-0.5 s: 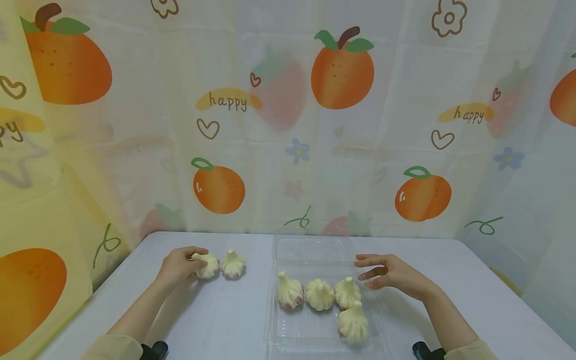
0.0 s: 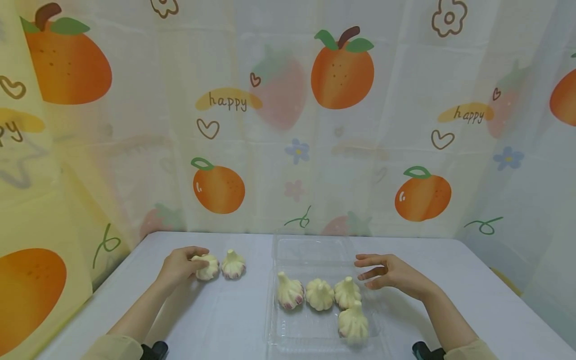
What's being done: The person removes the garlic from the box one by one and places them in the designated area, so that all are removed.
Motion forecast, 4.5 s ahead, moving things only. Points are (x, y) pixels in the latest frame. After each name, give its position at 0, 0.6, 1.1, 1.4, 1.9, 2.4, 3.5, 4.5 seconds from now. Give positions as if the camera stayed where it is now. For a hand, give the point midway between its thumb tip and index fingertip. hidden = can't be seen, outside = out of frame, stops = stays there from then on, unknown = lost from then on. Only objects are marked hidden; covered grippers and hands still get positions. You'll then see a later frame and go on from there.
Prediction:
left hand: (204, 257) (209, 251) (208, 244) (213, 242) (239, 243) (282, 260) (344, 299) (355, 312)

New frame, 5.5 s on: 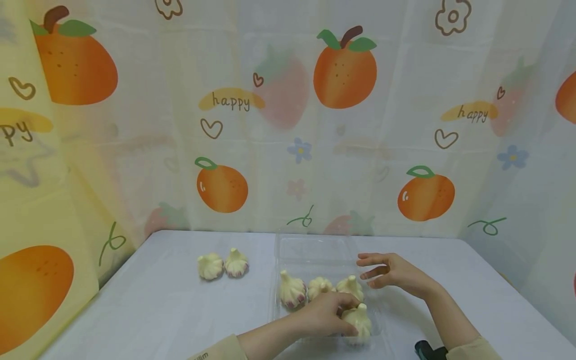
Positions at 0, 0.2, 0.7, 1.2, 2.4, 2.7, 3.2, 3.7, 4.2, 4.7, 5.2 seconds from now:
white garlic bulb: (356, 324) (357, 324) (356, 326) (358, 318) (320, 266) (291, 253) (251, 232) (212, 226) (190, 228) (179, 241) (179, 249)
left hand: (354, 321) (355, 321) (358, 321) (359, 311) (317, 260) (287, 247) (246, 226) (206, 218) (185, 220) (177, 232) (177, 241)

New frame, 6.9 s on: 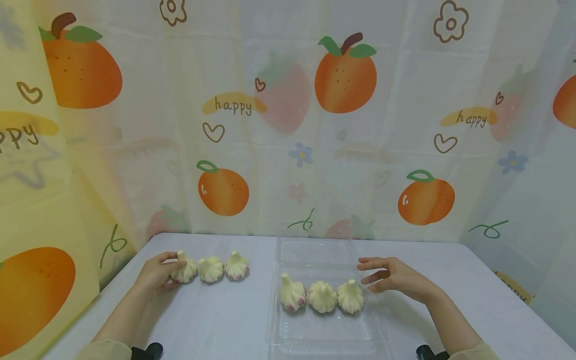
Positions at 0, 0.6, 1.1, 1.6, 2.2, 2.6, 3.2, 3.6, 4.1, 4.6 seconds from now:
left hand: (179, 257) (179, 256) (178, 256) (173, 251) (172, 241) (185, 231) (232, 240) (259, 250) (284, 263) (292, 269)

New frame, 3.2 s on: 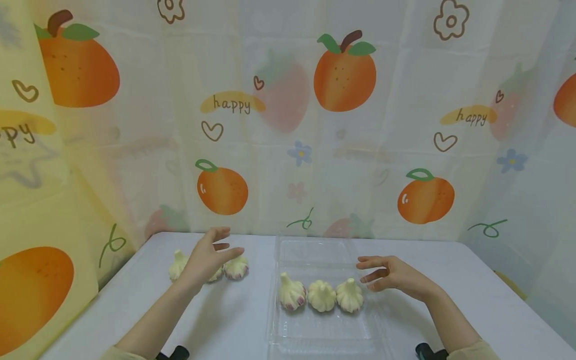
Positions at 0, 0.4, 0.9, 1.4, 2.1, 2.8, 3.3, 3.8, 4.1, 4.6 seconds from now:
garlic bulb with purple spots: (292, 293) (292, 293) (292, 293) (292, 293) (292, 293) (293, 297) (293, 298) (293, 289) (293, 286) (285, 276)
left hand: (231, 239) (258, 249) (284, 262) (292, 268) (292, 284) (286, 288) (288, 289) (288, 280) (287, 275) (276, 264)

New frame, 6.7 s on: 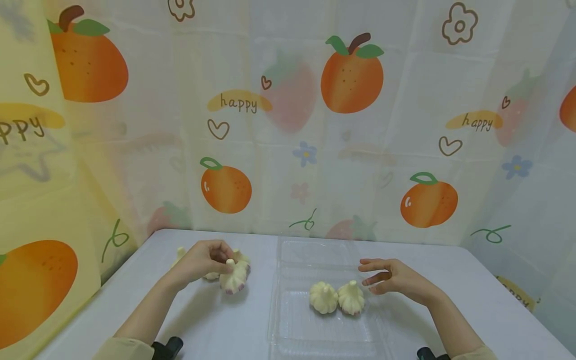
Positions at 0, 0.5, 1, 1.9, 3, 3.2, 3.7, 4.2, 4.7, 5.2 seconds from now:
garlic bulb with purple spots: (233, 277) (230, 286) (230, 287) (225, 290) stops
left hand: (228, 264) (228, 272) (227, 274) (228, 275) (239, 264) (248, 259) (277, 264) (305, 270) (323, 275) (327, 284)

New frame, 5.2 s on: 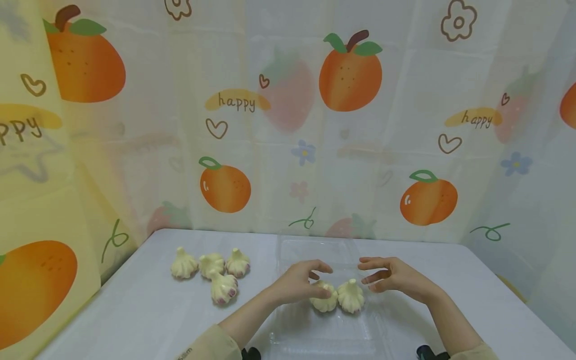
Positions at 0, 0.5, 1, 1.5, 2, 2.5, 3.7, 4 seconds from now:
white garlic bulb: (323, 297) (323, 297) (324, 298) (325, 297) (325, 293) (319, 284) (276, 259) (259, 254)
left hand: (326, 283) (328, 294) (325, 297) (323, 298) (323, 292) (319, 283) (274, 256) (257, 251)

